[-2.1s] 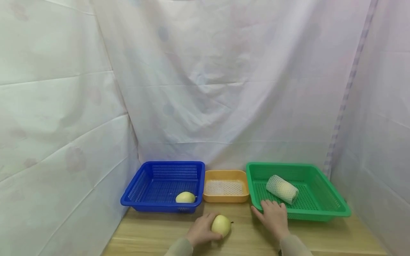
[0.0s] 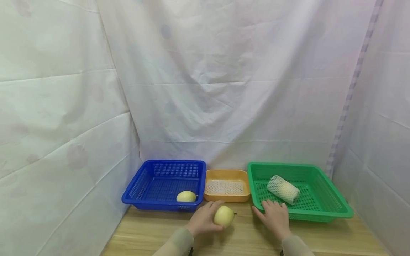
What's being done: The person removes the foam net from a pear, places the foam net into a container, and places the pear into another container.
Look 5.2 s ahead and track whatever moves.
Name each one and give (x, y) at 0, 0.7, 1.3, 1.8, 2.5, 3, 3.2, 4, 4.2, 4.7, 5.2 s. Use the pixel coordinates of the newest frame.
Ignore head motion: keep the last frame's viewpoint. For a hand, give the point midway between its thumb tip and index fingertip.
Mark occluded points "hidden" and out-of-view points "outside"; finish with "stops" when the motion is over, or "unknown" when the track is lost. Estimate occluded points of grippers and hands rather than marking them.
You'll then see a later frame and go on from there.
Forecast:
bare yellow pear: (224, 217) (221, 208) (214, 201) (210, 196) (201, 186) (193, 182) (190, 182) (180, 183) (178, 184) (174, 187) (172, 191)
left hand: (225, 217) (223, 210) (216, 203) (212, 199) (202, 188) (194, 184) (191, 183) (181, 183) (179, 185) (175, 189) (173, 191)

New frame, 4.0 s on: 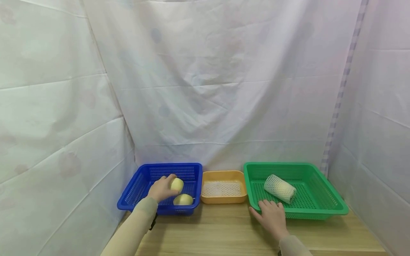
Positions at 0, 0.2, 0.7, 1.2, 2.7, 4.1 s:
bare yellow pear: (176, 186) (174, 187) (171, 191) (168, 194) (166, 199) (164, 200)
left hand: (177, 186) (175, 188) (172, 192) (169, 194) (168, 199) (167, 191)

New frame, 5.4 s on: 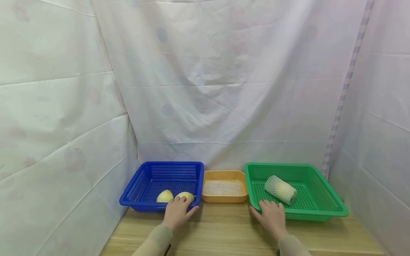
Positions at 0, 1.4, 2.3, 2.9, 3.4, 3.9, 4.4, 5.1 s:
right hand: (256, 209) (255, 210) (255, 210) (262, 190) (273, 178) (279, 181) (280, 186) (281, 190)

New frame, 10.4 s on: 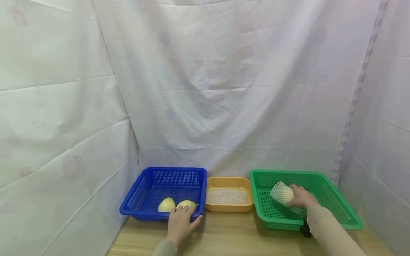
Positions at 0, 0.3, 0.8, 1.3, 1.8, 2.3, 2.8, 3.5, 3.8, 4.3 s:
pear in white foam net: (286, 196) (286, 195) (288, 194) (287, 192) (286, 190) (285, 189) (283, 188) (278, 187) (277, 186) (274, 184)
right hand: (289, 198) (290, 197) (292, 196) (290, 195) (290, 193) (287, 192) (286, 191) (281, 190) (280, 188) (275, 187)

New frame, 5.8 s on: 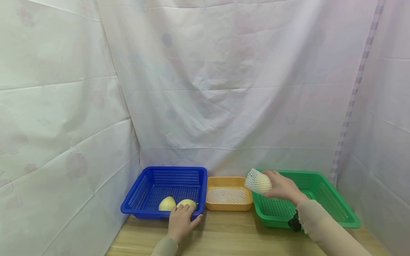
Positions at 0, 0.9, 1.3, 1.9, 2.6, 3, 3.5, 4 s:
pear in white foam net: (261, 183) (252, 190) (247, 196) (238, 204) (233, 214) (231, 224) (230, 232) (231, 236)
right hand: (263, 185) (254, 191) (249, 196) (241, 204) (236, 215) (232, 227) (233, 235) (234, 239)

